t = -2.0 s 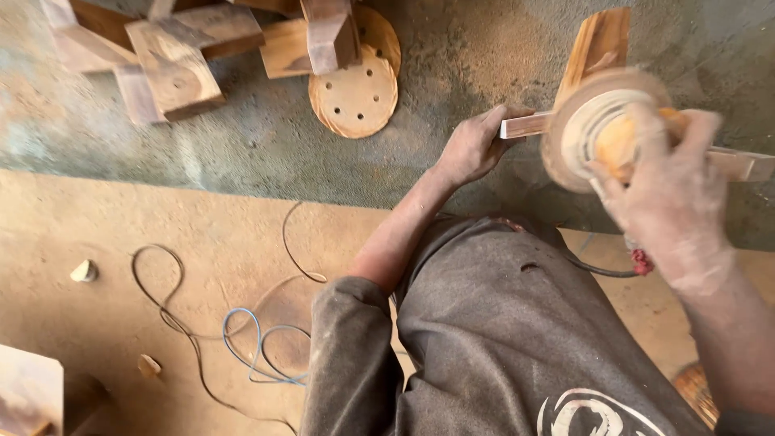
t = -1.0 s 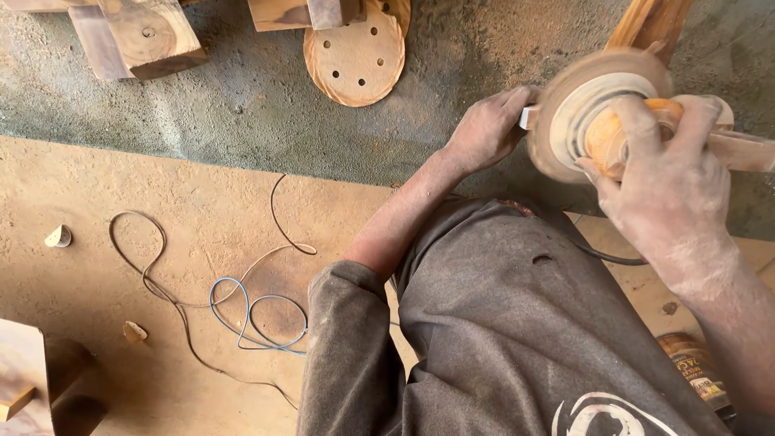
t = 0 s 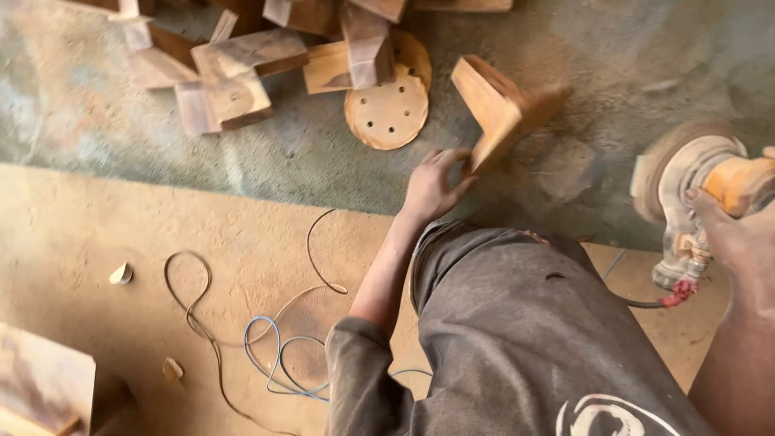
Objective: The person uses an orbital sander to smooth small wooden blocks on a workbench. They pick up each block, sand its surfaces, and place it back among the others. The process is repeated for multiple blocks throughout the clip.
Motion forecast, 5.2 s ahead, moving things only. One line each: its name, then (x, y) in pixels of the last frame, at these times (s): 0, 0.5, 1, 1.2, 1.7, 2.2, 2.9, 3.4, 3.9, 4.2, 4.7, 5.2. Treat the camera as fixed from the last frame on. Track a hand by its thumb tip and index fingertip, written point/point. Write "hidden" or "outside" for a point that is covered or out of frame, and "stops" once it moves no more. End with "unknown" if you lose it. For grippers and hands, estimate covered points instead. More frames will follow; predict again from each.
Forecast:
orange and grey orbital sander: (712, 185) (723, 173) (616, 169) (581, 168) (689, 171) (642, 158) (674, 142) (565, 167) (593, 162) (626, 167) (723, 194) (706, 186)
wooden furniture leg with L-shaped base: (506, 111) (513, 104) (550, 119) (551, 104) (555, 122) (558, 139) (571, 135) (578, 83) (577, 88) (568, 122) (536, 198) (524, 182)
left hand: (473, 177)/(468, 154) (492, 175)/(490, 140) (507, 173)/(519, 146) (508, 168)/(517, 138) (516, 170)/(522, 143) (512, 185)/(531, 156) (520, 181)/(540, 151) (528, 178)/(538, 159) (532, 178)/(543, 154) (524, 181)/(539, 152) (469, 210)/(488, 184) (474, 198)/(475, 175)
right hand: (692, 194)/(744, 171) (704, 190)/(731, 174) (603, 204)/(649, 145) (578, 207)/(595, 141) (652, 213)/(706, 162) (632, 194)/(674, 143) (634, 181)/(693, 125) (561, 206)/(570, 155) (585, 200)/(608, 144) (620, 211)/(662, 157) (714, 208)/(724, 207) (693, 204)/(694, 198)

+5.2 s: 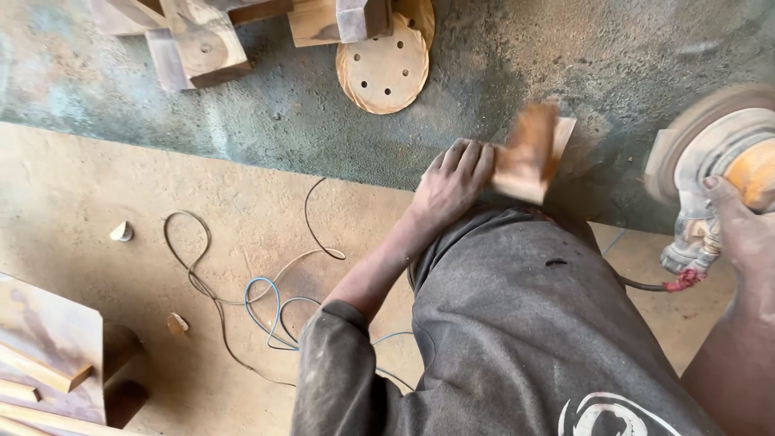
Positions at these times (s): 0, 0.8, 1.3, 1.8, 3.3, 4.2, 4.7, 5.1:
orange and grey orbital sander: (730, 167) (622, 134) (638, 100) (558, 128) (611, 144) (693, 198) (735, 208) (717, 209)
wooden furniture leg with L-shaped base: (530, 155) (527, 77) (546, 80) (548, 44) (505, 112) (532, 88) (595, 130) (528, 153)
left hand: (475, 171)/(478, 145) (500, 122)/(512, 95) (512, 124)/(524, 98) (523, 130)/(524, 100) (487, 138)/(495, 123) (490, 130)/(498, 113) (554, 161)/(561, 115) (523, 144)/(542, 110)
right hand: (713, 187)/(715, 180) (596, 172)/(648, 103) (613, 142)/(678, 58) (542, 178)/(572, 101) (586, 183)/(643, 127) (666, 212)/(758, 189) (702, 220)/(751, 215) (689, 230)/(707, 226)

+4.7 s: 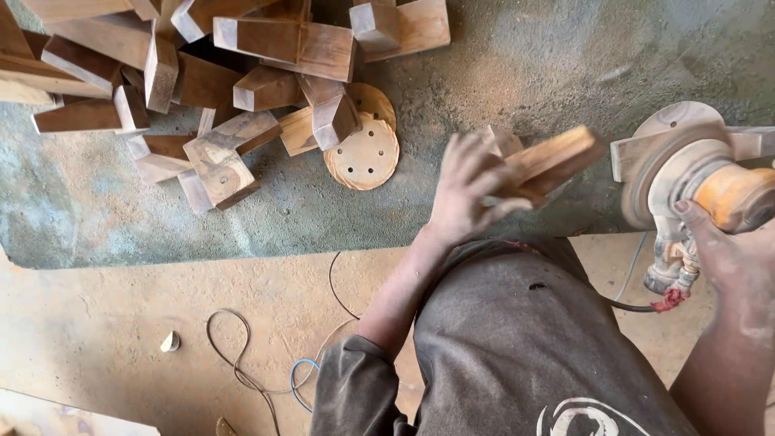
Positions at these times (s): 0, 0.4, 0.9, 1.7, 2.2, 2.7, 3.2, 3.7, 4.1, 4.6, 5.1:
orange and grey orbital sander: (708, 190) (695, 194) (617, 169) (495, 83) (588, 111) (497, 133) (511, 169) (558, 143) (510, 117) (605, 176) (530, 119)
wooden furniture leg with L-shaped base: (539, 163) (496, 192) (484, 126) (463, 119) (474, 130) (449, 120) (454, 129) (470, 133) (460, 117) (494, 98) (464, 106)
left hand: (517, 195)/(508, 159) (489, 187)/(496, 157) (489, 126)/(476, 90) (486, 108)/(435, 89) (489, 113)/(438, 96) (477, 115)/(424, 108) (479, 115)/(417, 101) (482, 110)/(425, 99) (493, 108)/(436, 95) (479, 141)/(452, 87) (462, 63)/(439, 51)
right hand: (682, 208)/(727, 193) (676, 220)/(694, 211) (596, 197)/(652, 144) (510, 103)/(512, 51) (568, 135)/(618, 84) (474, 170)/(506, 116) (510, 194)/(526, 145) (537, 174)/(580, 124) (485, 151)/(527, 94) (580, 178)/(643, 157) (507, 134)/(547, 100)

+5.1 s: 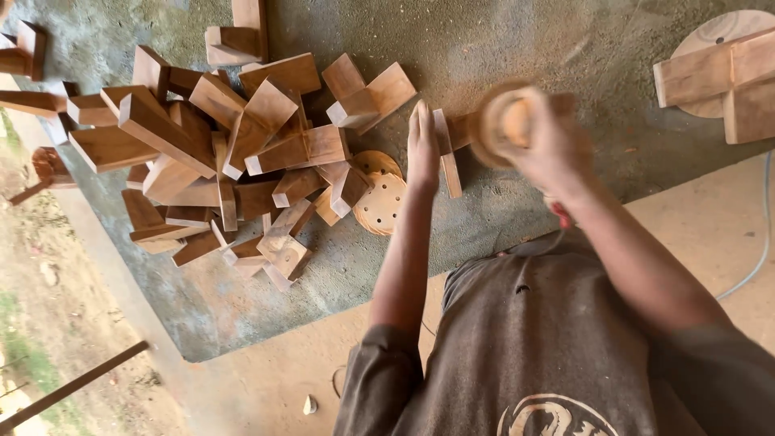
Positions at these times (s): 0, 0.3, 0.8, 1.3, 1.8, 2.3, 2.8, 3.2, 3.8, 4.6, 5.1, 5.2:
orange and grey orbital sander: (513, 124) (480, 122) (484, 133) (496, 114) (485, 139) (594, 105) (598, 116) (531, 149) (551, 179) (573, 133) (541, 161) (579, 154)
wooden furniture leg with L-shaped base: (453, 136) (441, 150) (446, 157) (449, 151) (447, 156) (452, 124) (473, 170) (480, 159) (502, 151) (493, 152) (482, 158) (492, 158)
left hand: (430, 108)/(418, 102) (440, 97)/(415, 94) (449, 105)/(413, 100) (455, 106)/(423, 101) (453, 113)/(425, 104) (440, 167)/(412, 139) (469, 195)/(445, 173) (477, 172)/(458, 152) (498, 168)/(477, 144) (478, 167)/(464, 147) (479, 174)/(464, 153) (479, 174)/(464, 153)
right hand: (499, 144)/(522, 102) (464, 153)/(486, 88) (474, 155)/(490, 101) (492, 147)/(510, 93) (479, 156)/(498, 104) (581, 134)/(631, 90) (587, 160)/(631, 100) (534, 184)/(524, 121) (547, 210)/(547, 152) (572, 170)/(571, 105) (563, 186)/(544, 145) (589, 186)/(584, 136)

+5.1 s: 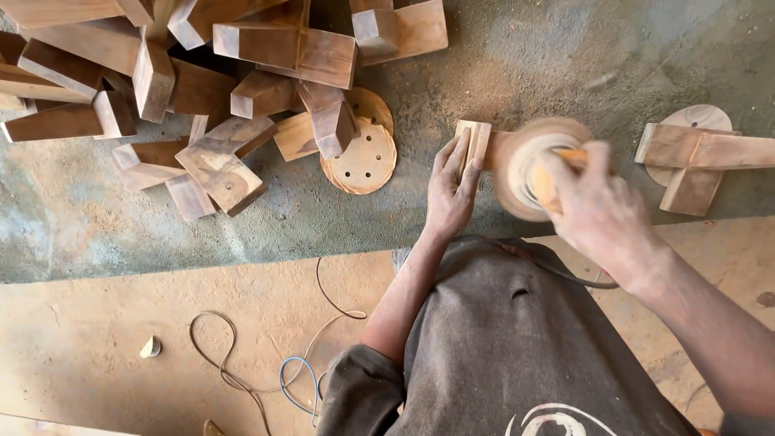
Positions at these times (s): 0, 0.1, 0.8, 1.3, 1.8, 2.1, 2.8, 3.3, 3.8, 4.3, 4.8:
orange and grey orbital sander: (545, 172) (576, 178) (657, 177) (625, 166) (549, 137) (553, 150) (561, 177) (565, 169) (596, 174) (581, 184) (652, 191)
wooden furniture leg with L-shaped base: (484, 145) (494, 150) (472, 142) (481, 135) (485, 130) (495, 135) (507, 134) (502, 131) (496, 143) (497, 145) (485, 145)
left hand: (478, 161)/(465, 134) (478, 162)/(466, 133) (477, 189)/(439, 149) (479, 169)/(458, 127) (483, 167)/(471, 133) (486, 169)/(479, 136) (484, 163)/(489, 135) (484, 171)/(485, 131) (476, 173)/(471, 129) (480, 178)/(476, 133) (437, 141)/(459, 112)
right hand: (553, 203)/(556, 158) (571, 210)/(588, 163) (636, 196)/(705, 163) (598, 199)/(658, 142) (538, 170)/(559, 106) (539, 184)/(569, 123) (545, 206)/(586, 147) (552, 201)/(585, 148) (586, 208)/(615, 147) (578, 219)/(603, 170) (632, 218)/(695, 173)

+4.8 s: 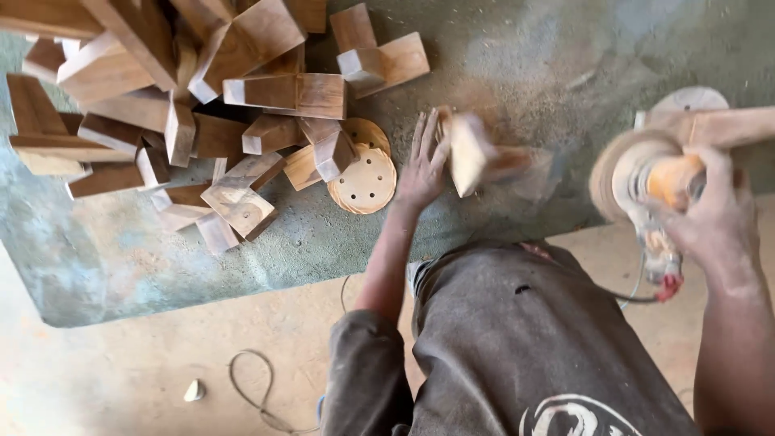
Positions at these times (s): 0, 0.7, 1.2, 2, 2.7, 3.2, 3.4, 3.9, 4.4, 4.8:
orange and grey orbital sander: (654, 179) (500, 177) (491, 173) (537, 184) (556, 167) (530, 190) (534, 183) (547, 190) (650, 218) (706, 253)
wooden furniture leg with L-shaped base: (482, 157) (449, 166) (445, 167) (457, 173) (479, 155) (487, 151) (488, 146) (493, 153) (493, 151) (474, 150)
left hand: (437, 160)/(451, 130) (460, 176)/(428, 156) (455, 181)/(429, 160) (455, 187)/(429, 157) (474, 198)/(464, 158) (477, 193)/(474, 160) (482, 189)/(477, 156) (486, 188)/(476, 153) (492, 193)/(471, 152) (472, 212)/(465, 163)
right hand: (639, 208)/(695, 155) (512, 197)/(497, 160) (507, 192)/(493, 160) (527, 212)/(550, 168) (559, 197)/(577, 153) (538, 222)/(536, 176) (532, 215)/(536, 165) (547, 224)/(555, 173) (630, 232)/(681, 195) (694, 259)/(715, 261)

